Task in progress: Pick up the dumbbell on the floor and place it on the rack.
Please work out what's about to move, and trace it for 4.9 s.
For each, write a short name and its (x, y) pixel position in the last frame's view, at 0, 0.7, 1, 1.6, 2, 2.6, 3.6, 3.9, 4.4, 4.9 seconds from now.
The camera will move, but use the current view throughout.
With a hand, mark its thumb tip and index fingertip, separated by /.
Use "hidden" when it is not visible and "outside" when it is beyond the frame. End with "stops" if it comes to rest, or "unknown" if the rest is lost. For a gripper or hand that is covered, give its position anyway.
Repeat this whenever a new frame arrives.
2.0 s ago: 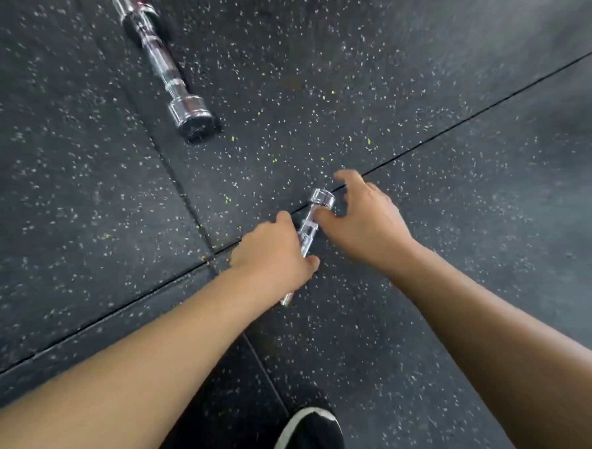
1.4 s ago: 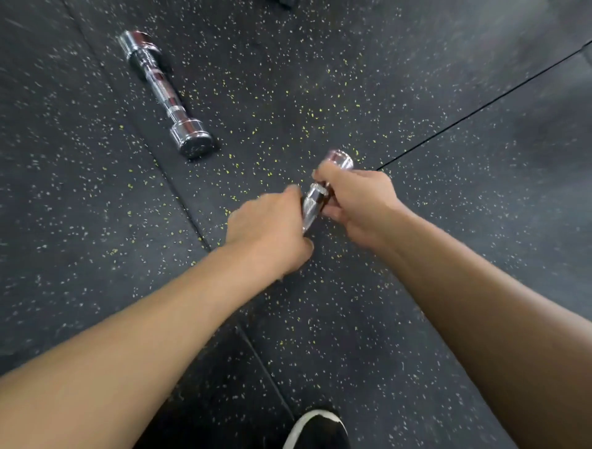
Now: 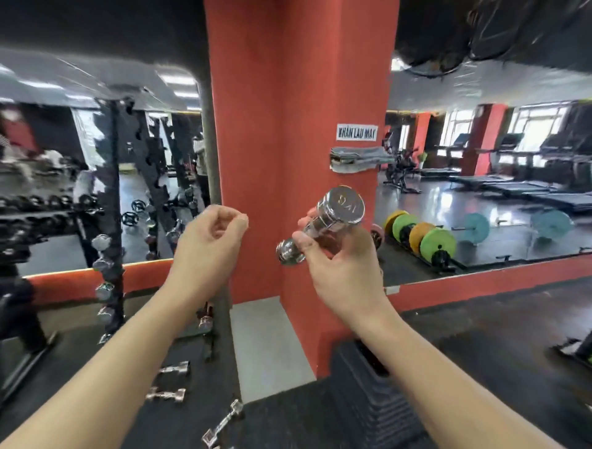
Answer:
small chrome 1 kg dumbbell: (319, 227) (224, 166) (231, 154) (258, 146) (245, 148) (143, 158) (188, 162) (189, 151) (162, 129) (133, 107)
left hand: (241, 216)/(245, 220) (176, 174)/(181, 171) (184, 165)/(188, 163) (241, 173)/(253, 155) (230, 170)/(236, 153) (119, 141)/(117, 151) (179, 158)/(175, 164) (182, 149)/(179, 154) (158, 124)/(151, 128) (133, 99)/(123, 103)
right hand: (297, 231)/(303, 226) (228, 162)/(215, 151) (219, 152)/(228, 146) (228, 136)/(253, 131) (218, 139)/(243, 138) (165, 146)/(165, 156) (198, 153)/(197, 154) (198, 141)/(197, 143) (171, 121)/(170, 126) (141, 99)/(135, 104)

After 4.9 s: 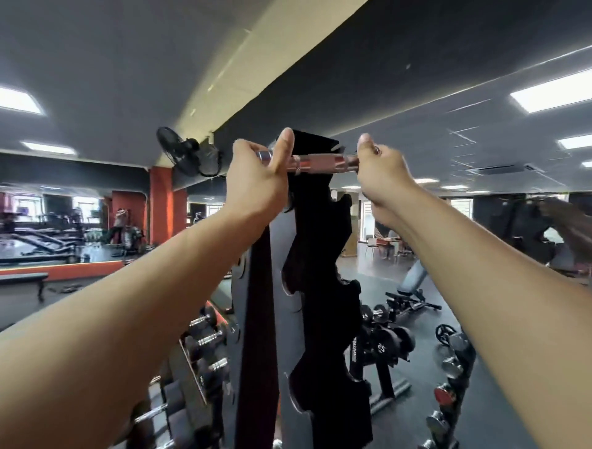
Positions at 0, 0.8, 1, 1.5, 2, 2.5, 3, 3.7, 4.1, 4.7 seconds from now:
small chrome 1 kg dumbbell: (320, 163) (307, 189) (276, 187) hidden hidden hidden hidden hidden hidden hidden
left hand: (288, 126)/(270, 152) (261, 150)/(255, 156) (218, 153)/(214, 155) unknown
right hand: (365, 132)/(351, 155) (363, 165)/(365, 161) (305, 142)/(307, 144) unknown

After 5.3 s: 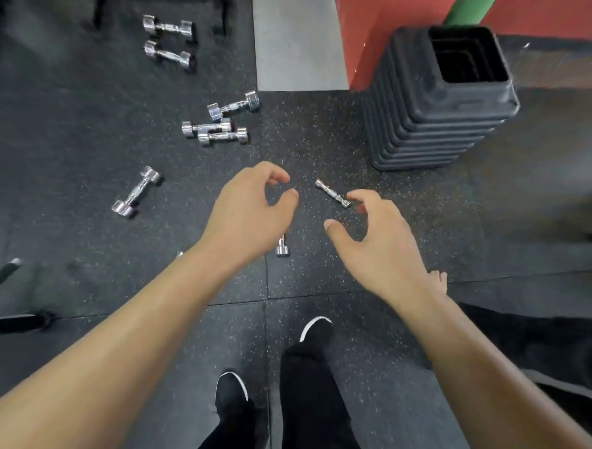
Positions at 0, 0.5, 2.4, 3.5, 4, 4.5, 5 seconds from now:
left hand: (294, 188)/(291, 177) (275, 232)/(274, 231) unknown
right hand: (329, 219)/(347, 191) (294, 237)/(303, 225) unknown

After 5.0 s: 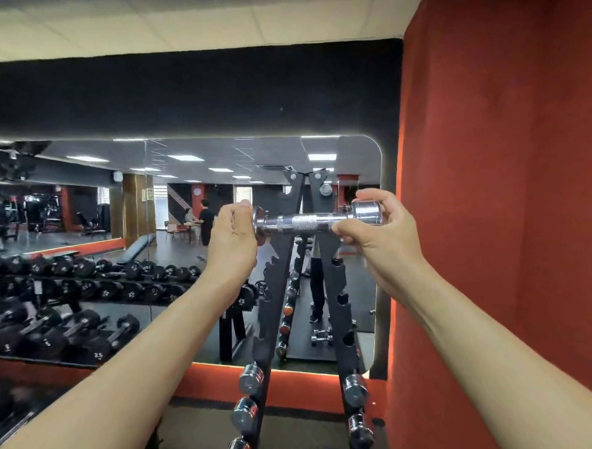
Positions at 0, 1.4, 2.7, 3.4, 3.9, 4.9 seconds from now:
chrome 2 kg dumbbell: (310, 222) (271, 215) (274, 222) (254, 218) hidden hidden
left hand: (240, 202)/(253, 211) (253, 199)/(258, 208) (281, 209)/(289, 216) (265, 206)/(269, 203) (309, 248)/(320, 234) unknown
right hand: (333, 228)/(352, 195) (282, 219)/(283, 211) (276, 218)/(279, 215) (292, 210)/(308, 203) (313, 249)/(342, 239) unknown

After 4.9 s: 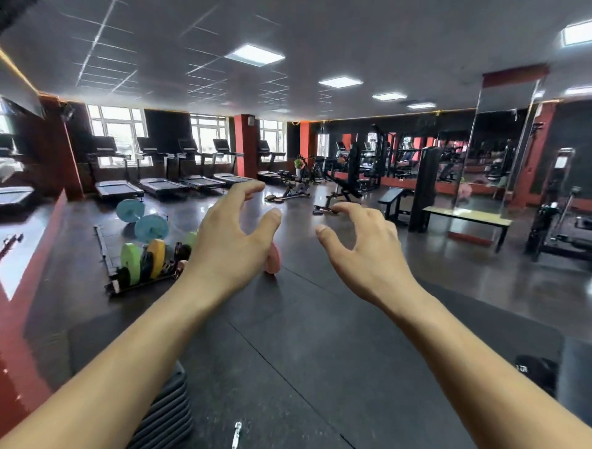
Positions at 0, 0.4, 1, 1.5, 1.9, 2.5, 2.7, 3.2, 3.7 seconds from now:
left hand: (275, 207)/(266, 181) (269, 177)/(265, 160) (273, 167)/(268, 158) (252, 169)/(246, 162) (217, 183)/(210, 180) (224, 282)/(216, 286) (229, 306)/(220, 312) (235, 407)/(231, 416) outside
right hand: (320, 226)/(332, 205) (293, 190)/(303, 177) (293, 170)/(297, 162) (264, 171)/(265, 164) (227, 185)/(224, 180) (226, 279)/(214, 279) (231, 301)/(218, 303) (233, 395)/(217, 398) (242, 431)/(233, 435)

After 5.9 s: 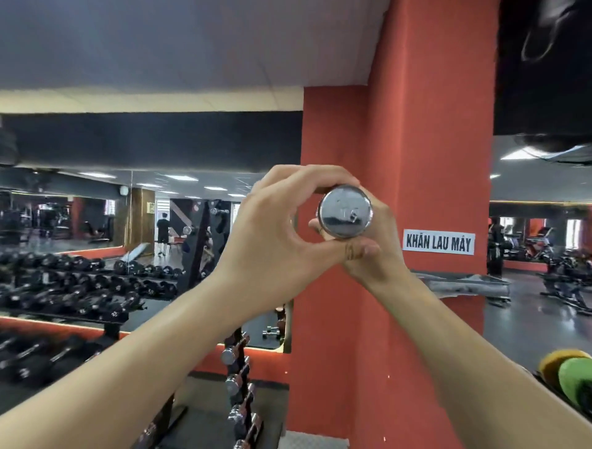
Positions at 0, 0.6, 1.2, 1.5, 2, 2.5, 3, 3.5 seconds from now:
small chrome 1 kg dumbbell: (344, 212) (210, 225) (202, 223) (184, 224) (177, 212) (186, 210) (210, 208) (226, 206)
left hand: (379, 253)/(359, 186) (161, 218)/(154, 222) (177, 219)/(171, 229) (165, 217)/(162, 230) (145, 204)/(147, 214) (155, 201)/(159, 211) (182, 201)/(186, 208) (192, 201)/(203, 205)
right hand: (329, 231)/(328, 210) (207, 230)/(211, 217) (212, 232)/(219, 220) (198, 229)/(206, 218) (172, 217)/(181, 210) (172, 213)/(179, 207) (188, 211)/(191, 209) (194, 209)/(196, 206)

